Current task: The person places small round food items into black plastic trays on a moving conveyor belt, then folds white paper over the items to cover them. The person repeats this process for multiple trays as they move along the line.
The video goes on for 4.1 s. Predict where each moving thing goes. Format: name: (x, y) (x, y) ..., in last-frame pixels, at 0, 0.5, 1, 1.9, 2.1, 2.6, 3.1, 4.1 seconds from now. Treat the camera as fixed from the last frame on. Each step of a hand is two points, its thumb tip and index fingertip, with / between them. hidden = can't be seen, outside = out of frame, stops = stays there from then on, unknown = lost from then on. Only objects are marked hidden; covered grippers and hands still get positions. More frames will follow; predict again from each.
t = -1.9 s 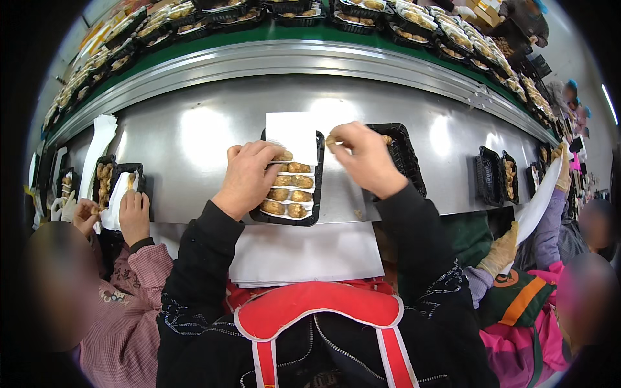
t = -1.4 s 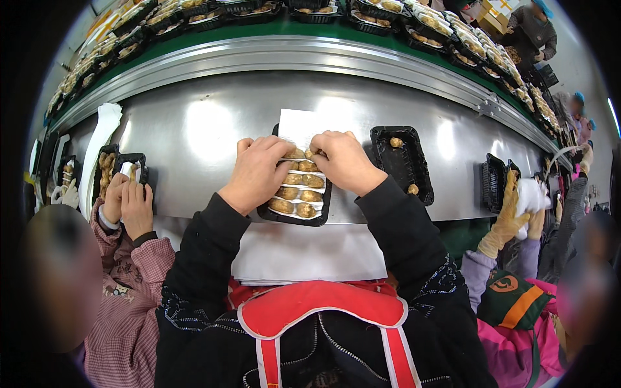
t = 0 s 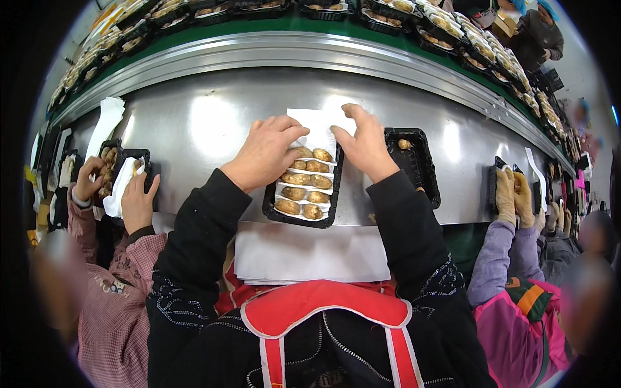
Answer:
small brown mushroom: (420, 190) (420, 190) (420, 190) (420, 190) (420, 190) (420, 190) (401, 164) (302, 140)
left hand: (293, 152)/(304, 133) (295, 154)/(307, 136) (295, 154)/(303, 146) (295, 156)/(305, 150) (294, 156)/(305, 150) (292, 155)/(303, 150) (295, 153)/(304, 151) (293, 154)/(296, 139)
right hand: (337, 128)/(343, 107) (336, 129)/(338, 106) (338, 134)/(337, 107) (323, 160)/(321, 153) (321, 161)/(318, 154) (432, 175)/(431, 174) (400, 168)/(406, 167) (309, 140)/(305, 134)

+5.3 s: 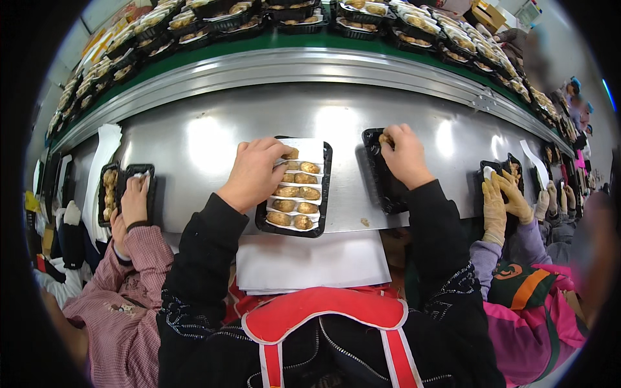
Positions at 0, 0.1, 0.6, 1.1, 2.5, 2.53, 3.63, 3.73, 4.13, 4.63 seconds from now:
small round brown mushroom: (384, 140) (365, 132) (304, 155) (307, 153) stops
left hand: (280, 166)/(288, 154) (279, 166)/(288, 155) (283, 165)/(287, 156) (286, 155)/(285, 151) (278, 147)/(286, 144) (278, 147)/(285, 144) (280, 144)/(276, 144) stops
right hand: (388, 141)/(386, 134) (370, 138)/(366, 127) (312, 154)/(310, 151) (322, 152)/(313, 143) (324, 151)/(315, 143) (324, 151)/(315, 143) (325, 150)/(324, 150) (327, 150)/(326, 149) (323, 146)/(317, 140) (314, 151)/(311, 149)

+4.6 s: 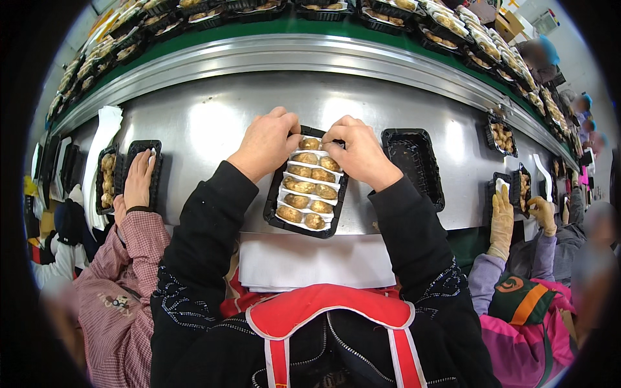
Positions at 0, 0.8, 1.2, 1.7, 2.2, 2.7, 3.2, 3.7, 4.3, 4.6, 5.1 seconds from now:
black plastic tray with paper-lined rows of mushrooms: (310, 181) (311, 181) (311, 180) (310, 179) (310, 180) (310, 182) (310, 176) (369, 109) outside outside outside
pleated white paper liner: (311, 179) (312, 179) (312, 179) (311, 178) (311, 178) (312, 180) (311, 175) (369, 105) outside outside outside
left hand: (295, 135)/(292, 132) (308, 139)/(306, 132) (308, 139)/(306, 132) (292, 135)/(297, 128) (295, 135)/(293, 134) (257, 133)/(258, 120) (273, 207)/(274, 205) (286, 228)/(286, 223) (291, 246)/(292, 243) stops
right hand: (330, 146)/(327, 143) (333, 145)/(331, 138) (334, 144)/(333, 134) (336, 145)/(333, 136) (332, 147)/(334, 142) (355, 188)/(356, 174) (332, 215)/(327, 219) (417, 147)/(408, 156) outside (429, 1)/(423, 2) (422, 155)/(429, 146)

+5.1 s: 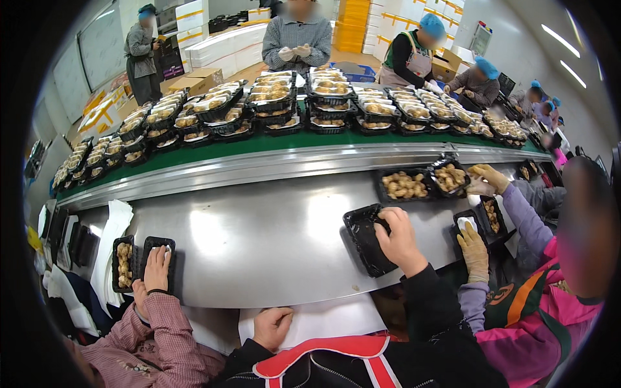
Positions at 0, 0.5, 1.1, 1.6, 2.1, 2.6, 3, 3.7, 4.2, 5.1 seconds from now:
black plastic tray: (371, 240) (344, 263) (315, 266) (275, 251) (266, 271) (303, 283) (321, 268) (313, 268) stops
black tray of loose mushrooms: (405, 185) (405, 185) (382, 195) (357, 251) (336, 276) (361, 257) (365, 251) (366, 248) (366, 249) (360, 251)
black tray of loose mushrooms: hidden (278, 219) (278, 219) (278, 219) (278, 219) (278, 219) (278, 219) (278, 218) (210, 221) (178, 213)
left hand: (290, 316)/(291, 313) (299, 320)/(299, 315) (313, 310)/(312, 295) (268, 290)/(270, 279) (254, 308)/(259, 300) (282, 315)/(288, 309) (314, 305)/(314, 290) (281, 230)/(278, 220) (219, 233)/(215, 228) (196, 221)/(191, 213)
right hand: (378, 224)/(381, 215) (362, 254)/(367, 244) (351, 214)/(356, 202) (347, 278)/(353, 266) (352, 292)/(351, 289) (388, 267)/(385, 263) (398, 262)/(404, 246) (392, 257)/(399, 244) (384, 259)/(390, 248) (380, 261)/(384, 250)

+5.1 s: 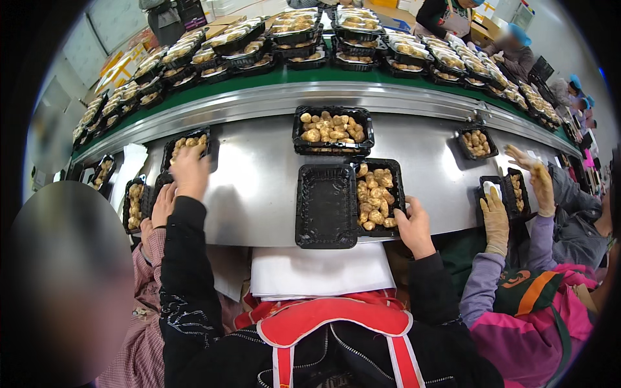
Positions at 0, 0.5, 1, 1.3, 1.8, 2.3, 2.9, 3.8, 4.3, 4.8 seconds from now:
black plastic tray: (326, 206) (326, 206) (326, 206) (326, 206) (326, 206) (319, 201) (309, 193) stops
black tray of loose mushrooms: (377, 198) (384, 196) (387, 197) (373, 196) (370, 196) (382, 193) (392, 196) stops
stacked black trays of loose mushrooms: (333, 131) (335, 130) (273, 136) (261, 138) (245, 140) stops
stack of white paper sheets: (322, 271) (322, 271) (322, 271) (322, 271) (322, 271) (322, 271) (329, 270) (319, 294) (313, 298) (322, 305)
white paper sheet: hidden hidden hidden hidden hidden hidden (328, 267) (317, 284) (306, 282) (276, 288)
left hand: (208, 157)/(204, 149) (303, 145)/(302, 147) (244, 158)/(246, 158) (228, 162)/(233, 162) (219, 171)/(224, 172) (294, 207)/(287, 219) (276, 267)/(264, 253) (251, 289)/(247, 276) (247, 291)/(243, 285) (242, 294)/(241, 291)
right hand: (397, 211)/(403, 200) (401, 211)/(404, 200) (401, 209)/(404, 197) (392, 209)/(398, 198) (389, 209)/(394, 198) (403, 204)/(410, 193) (378, 249)/(387, 242) (389, 277)/(394, 274) (287, 298)/(286, 282) (287, 286)/(286, 283)

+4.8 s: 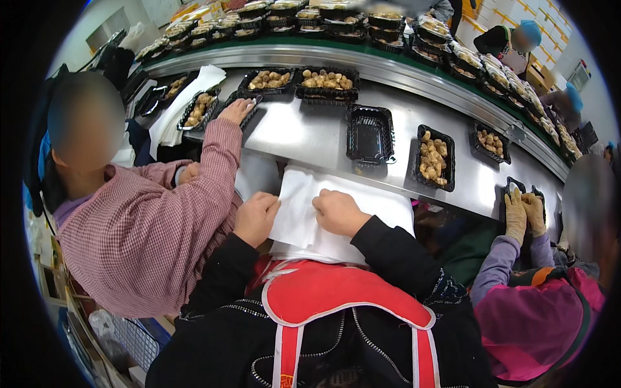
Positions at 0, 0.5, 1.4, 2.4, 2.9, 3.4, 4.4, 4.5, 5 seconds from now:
white paper sheet: (310, 211) (309, 214) (332, 230) (339, 212) (343, 203) (388, 179) (330, 173) (332, 168) (350, 164)
left hand: (277, 204)/(276, 203) (288, 193)/(300, 193) (323, 210)/(320, 197) (336, 197)/(343, 183) (339, 184)/(338, 173) (383, 195)/(367, 134) (326, 90)/(325, 89) (320, 85)/(319, 85) (304, 92)/(309, 97)
right hand: (321, 213)/(320, 212) (333, 213)/(331, 210) (304, 207)/(292, 197) (342, 203)/(333, 191) (348, 232)/(332, 201) (362, 189)/(361, 164) (374, 257)/(365, 239) (385, 254)/(379, 238) (442, 239)/(442, 242)

